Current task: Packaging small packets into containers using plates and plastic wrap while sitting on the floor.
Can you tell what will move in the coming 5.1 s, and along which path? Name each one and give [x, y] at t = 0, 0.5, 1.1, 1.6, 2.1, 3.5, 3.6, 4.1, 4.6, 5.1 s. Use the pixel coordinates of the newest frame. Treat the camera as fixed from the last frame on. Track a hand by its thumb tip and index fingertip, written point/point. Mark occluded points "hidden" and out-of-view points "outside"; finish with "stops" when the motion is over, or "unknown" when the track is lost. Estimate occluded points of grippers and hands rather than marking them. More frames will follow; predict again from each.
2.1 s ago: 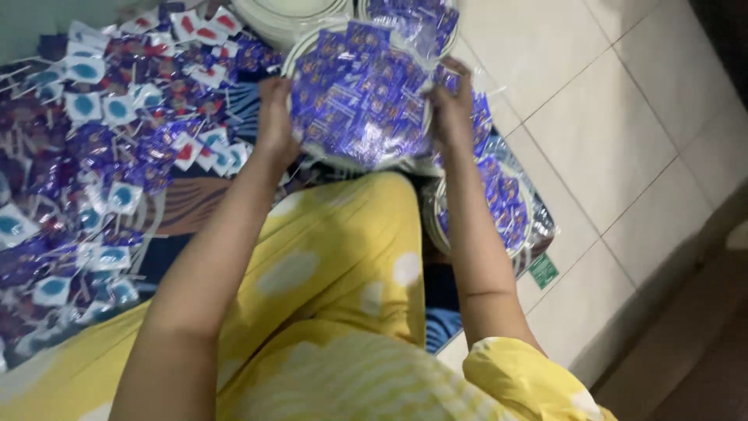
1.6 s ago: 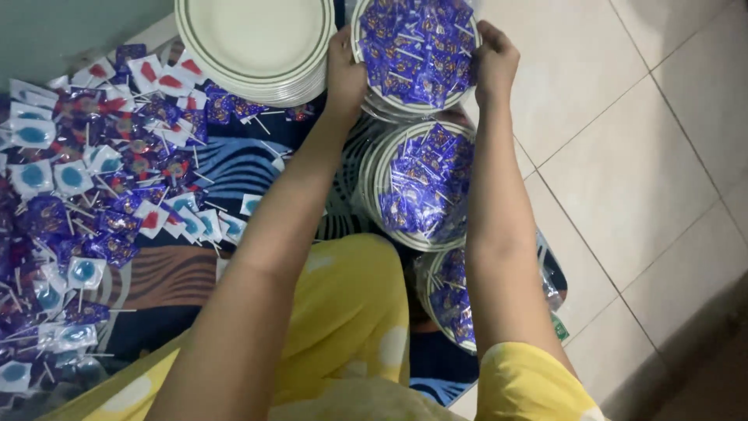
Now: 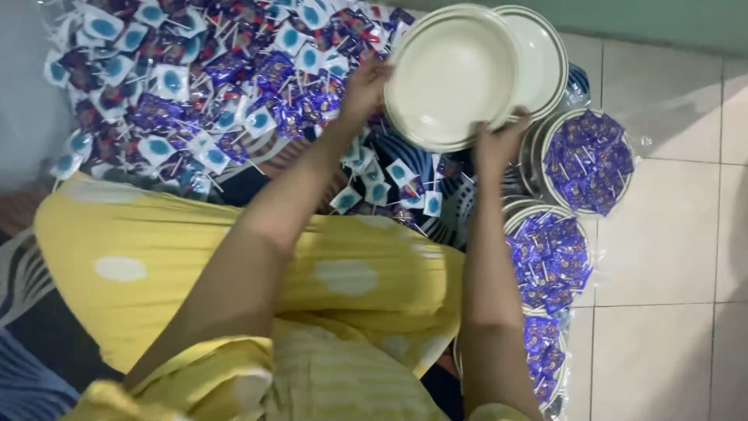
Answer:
cream plate with green rim: [451, 77] [276, 171] [280, 168] [285, 163] stops
clear plastic bag: hidden outside outside outside outside [66, 109] [115, 127] [153, 119] [249, 90] [262, 101]
left hand: [393, 73]/[391, 66] [217, 169]/[219, 166] [66, 145]/[60, 143] [22, 169]/[13, 157] [6, 159]/[9, 151] [186, 200]/[177, 185] [186, 209]/[195, 206] [220, 198]/[231, 207] [204, 139]/[216, 140] [241, 149]/[216, 119]
right hand: [482, 124]/[514, 108] [306, 193]/[327, 169] [284, 174]/[286, 150] [117, 141]/[107, 122] [155, 152]/[149, 140] [215, 127]/[223, 127] [235, 112]/[252, 117] [201, 149]/[205, 90] [293, 167]/[311, 142] [309, 155]/[345, 145]

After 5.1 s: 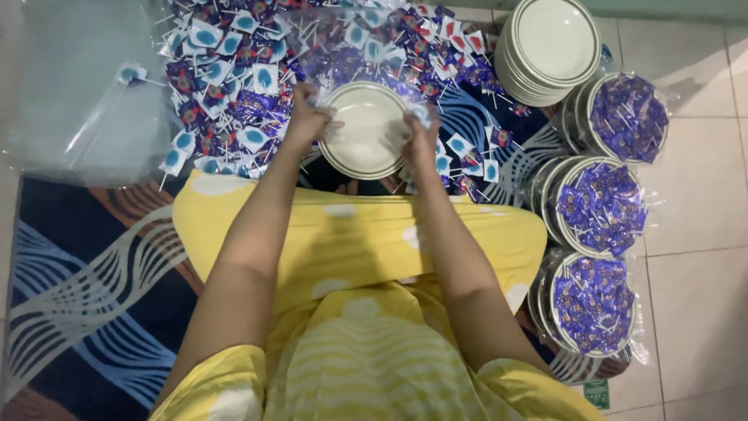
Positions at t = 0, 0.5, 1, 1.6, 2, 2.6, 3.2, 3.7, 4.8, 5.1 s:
cream plate with green rim: [365, 130] [365, 130] [365, 130] [386, 123] [393, 152] [388, 159] [403, 111] [407, 76] [447, 80] [443, 81]
clear plastic bag: [360, 68] [356, 79] [352, 56] [335, 60] [343, 59] [373, 73] [394, 66] [405, 64] [448, 92] [444, 94]
left hand: [333, 117]/[315, 90] [324, 128]/[323, 98] [307, 93]/[307, 94] [296, 86]/[311, 94] [311, 95]/[321, 97] [357, 117]/[316, 73] [372, 124]/[343, 93] [388, 137]/[382, 102] [401, 132]/[408, 120] [408, 123]/[406, 121]
right hand: [405, 109]/[428, 104] [408, 111]/[414, 99] [427, 76]/[412, 80] [422, 125]/[427, 122] [440, 135]/[438, 115] [430, 137]/[417, 131] [445, 120]/[446, 124] [420, 119]/[446, 117] [474, 157]/[505, 137] [484, 147]/[489, 125]

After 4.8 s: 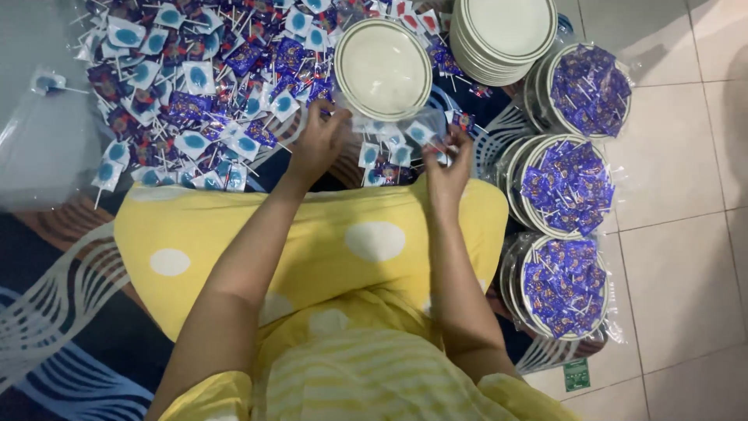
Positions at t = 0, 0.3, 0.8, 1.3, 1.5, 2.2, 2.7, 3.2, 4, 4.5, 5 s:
cream plate with green rim: [382, 69] [382, 70] [385, 70] [383, 84] [389, 88] [394, 84] [401, 92] [393, 81] [390, 79] [393, 96] [385, 85]
clear plastic bag: [385, 82] [384, 84] [386, 84] [386, 90] [389, 94] [393, 93] [401, 100] [396, 89] [392, 87] [393, 101] [386, 90]
left hand: [345, 128]/[350, 115] [350, 118]/[348, 116] [333, 127]/[325, 117] [343, 87]/[350, 81] [337, 97]/[343, 92] [336, 105]/[343, 91] [362, 126]/[366, 137] [384, 103]/[366, 96] [350, 129]/[356, 104] [350, 91]/[344, 101] [330, 106]/[324, 89]
right hand: [421, 150]/[452, 126] [437, 137]/[440, 114] [428, 118]/[431, 125] [445, 104]/[434, 103] [441, 98]/[424, 98] [444, 114]/[443, 111] [442, 110]/[448, 119] [434, 110]/[444, 99] [447, 101]/[443, 103] [445, 101]/[446, 110] [444, 113]/[452, 94]

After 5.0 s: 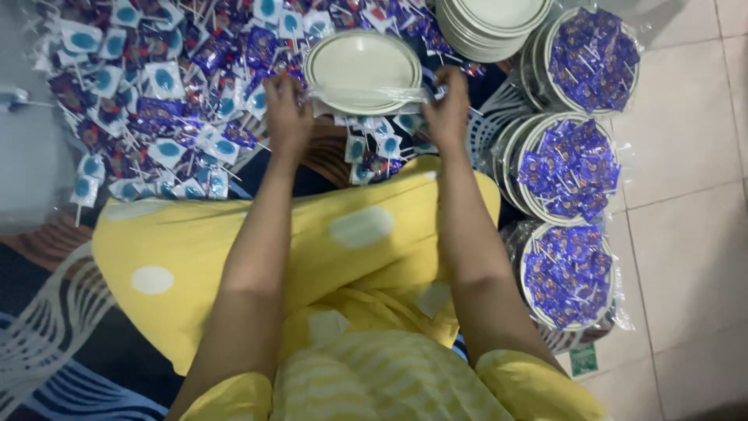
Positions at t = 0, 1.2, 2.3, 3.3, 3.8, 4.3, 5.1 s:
cream plate with green rim: [362, 72] [369, 79] [298, 127] [287, 141] [294, 141] stops
clear plastic bag: [363, 80] [369, 84] [297, 123] [286, 136] [290, 136] [296, 136] [296, 136]
purple wrapped lollipop: hidden hidden hidden hidden hidden [308, 71] [282, 163]
left hand: [306, 101]/[297, 82] [319, 84]/[330, 73] [260, 134]/[257, 136] [269, 160]/[260, 151] [273, 161]/[267, 163] [276, 156]/[274, 161] [280, 159]/[268, 163]
right hand: [428, 100]/[434, 79] [436, 73]/[438, 87] [344, 127]/[343, 125] [322, 77]/[319, 71] [302, 78]/[319, 74] [341, 65]/[347, 62] [311, 178]/[307, 170]

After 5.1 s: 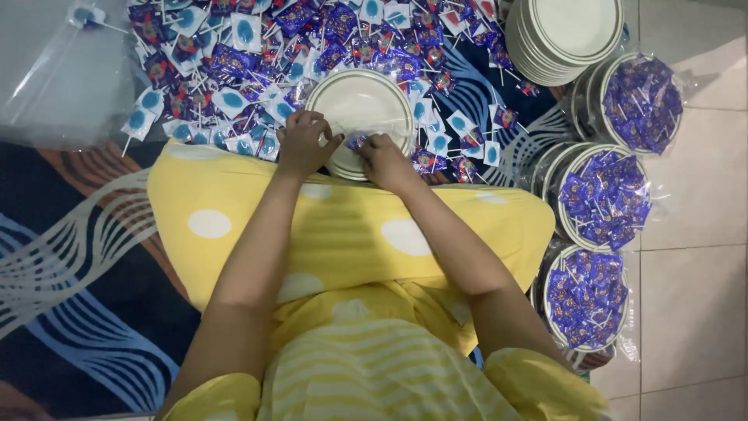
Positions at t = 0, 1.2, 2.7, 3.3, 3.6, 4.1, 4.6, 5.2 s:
cream plate with green rim: [360, 123] [361, 121] [355, 123] [341, 114] [345, 113] stops
clear plastic bag: [360, 120] [361, 117] [353, 118] [341, 111] [345, 111] stops
purple wrapped lollipop: [356, 140] [344, 110] stops
purple wrapped lollipop: hidden [403, 103] [327, 128] stops
purple wrapped lollipop: hidden hidden [412, 67] [406, 140] [373, 128] [353, 141] stops
left hand: [340, 139]/[327, 141] [340, 132]/[329, 136] [339, 140]/[325, 144] [343, 135]/[321, 138] [325, 151]/[317, 138] [326, 141]/[312, 120] stops
right hand: [362, 164]/[360, 156] [411, 101]/[410, 101] [408, 70]/[412, 60] [410, 138]/[412, 135] [380, 149]/[368, 130] [411, 123]/[401, 111] [440, 86]/[435, 75] [392, 85]/[396, 74]

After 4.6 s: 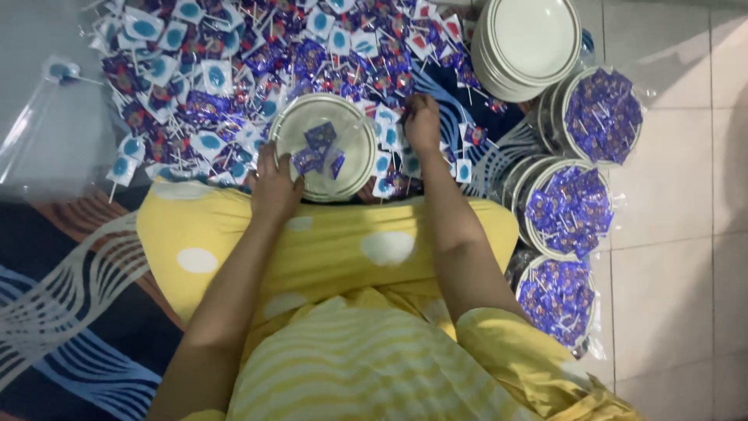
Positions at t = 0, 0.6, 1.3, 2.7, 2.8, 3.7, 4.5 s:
cream plate with green rim: [323, 147] [322, 148] [321, 150] [316, 152] [317, 151] [319, 148] [310, 156]
purple wrapped lollipop: hidden hidden [384, 91] [319, 134] stops
purple wrapped lollipop: hidden hidden hidden hidden hidden [399, 110] [333, 164]
left hand: [302, 180]/[288, 157] [299, 178]/[287, 156] [298, 181]/[286, 159] [304, 184]/[282, 155] [305, 187]/[281, 152] [322, 183]/[312, 163] [317, 195]/[297, 152]
right hand: [412, 111]/[406, 100] [366, 112]/[368, 101] [381, 106]/[386, 96] [360, 144]/[354, 142] [387, 118]/[379, 114] [409, 108]/[419, 87] [335, 178]/[337, 174]

